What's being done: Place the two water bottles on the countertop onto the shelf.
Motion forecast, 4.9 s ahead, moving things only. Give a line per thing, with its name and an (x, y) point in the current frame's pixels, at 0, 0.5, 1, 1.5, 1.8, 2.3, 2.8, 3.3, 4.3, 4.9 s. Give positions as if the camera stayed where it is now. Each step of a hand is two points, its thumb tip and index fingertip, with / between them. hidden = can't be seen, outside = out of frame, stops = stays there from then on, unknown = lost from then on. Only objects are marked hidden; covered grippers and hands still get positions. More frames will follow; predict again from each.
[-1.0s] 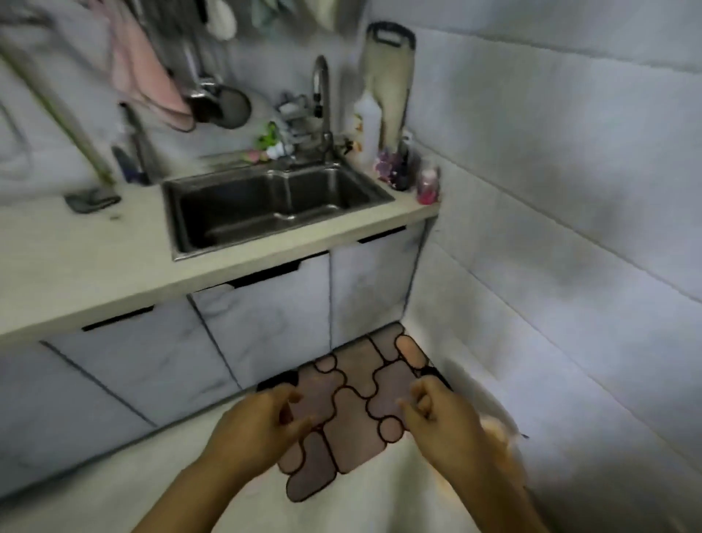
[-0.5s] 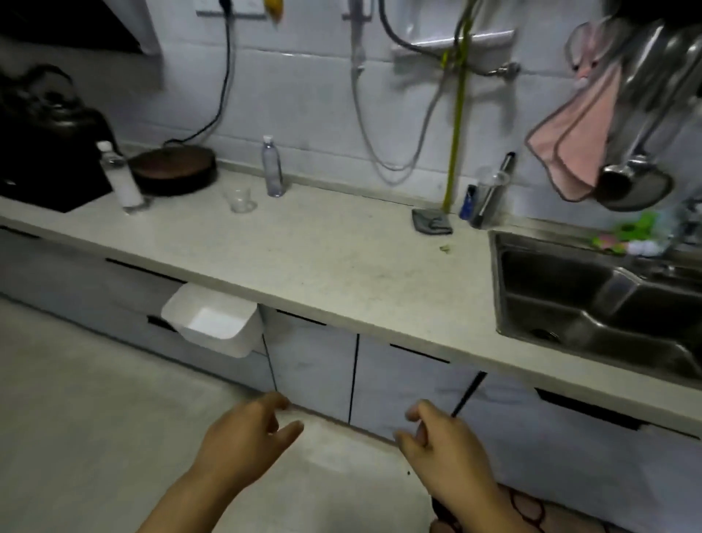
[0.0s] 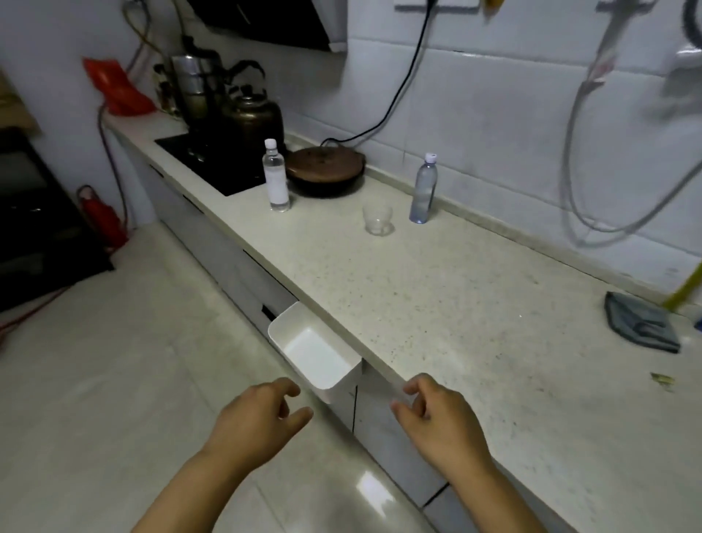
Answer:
clear water bottle with white label: (275, 178) (275, 178) (275, 178) (275, 178) (276, 175) (309, 176) (365, 174) (373, 174) (316, 183) (248, 306)
blue water bottle with blue-printed cap: (423, 190) (423, 190) (423, 190) (423, 190) (423, 190) (423, 190) (423, 190) (425, 188) (320, 174) (175, 372)
left hand: (315, 402)/(304, 380) (254, 278)/(247, 269) (248, 209)/(249, 205) (274, 181)/(269, 171) (278, 173)/(271, 158) (305, 169)/(311, 156) (364, 165)/(371, 158) (373, 162)/(382, 161) (308, 173)/(327, 160) (214, 310)/(256, 287)
right hand: (391, 394)/(401, 387) (294, 271)/(306, 266) (275, 212)/(287, 212) (291, 183)/(302, 185) (293, 179)/(304, 181) (326, 175)/(337, 179) (396, 170)/(417, 176) (414, 178)/(435, 177) (311, 158)/(331, 151) (184, 335)/(177, 340)

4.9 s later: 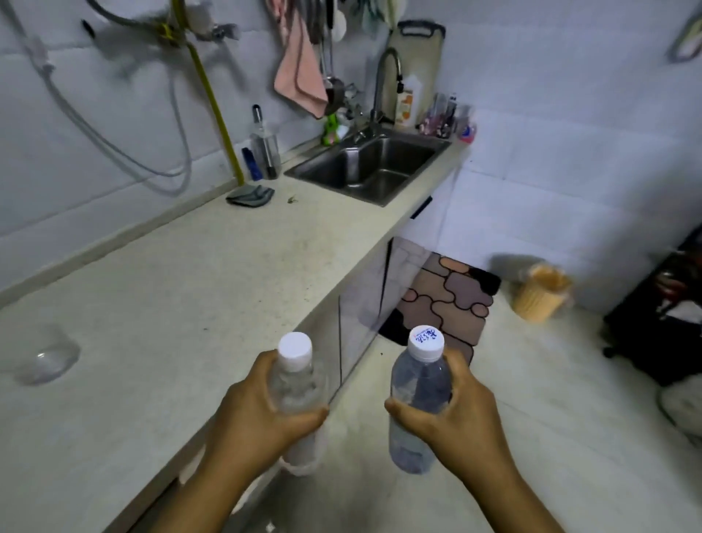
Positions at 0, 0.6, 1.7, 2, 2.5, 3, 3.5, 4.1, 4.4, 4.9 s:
clear water bottle with white label: (297, 402) (562, 267) outside outside outside outside outside outside outside outside
blue water bottle with blue-printed cap: (418, 400) (664, 298) outside outside outside outside outside outside outside outside
left hand: (333, 405)/(298, 359) (592, 277)/(572, 245) outside outside outside outside outside outside outside outside
right hand: (383, 406)/(414, 357) (634, 284)/(676, 274) outside outside outside outside outside outside outside outside

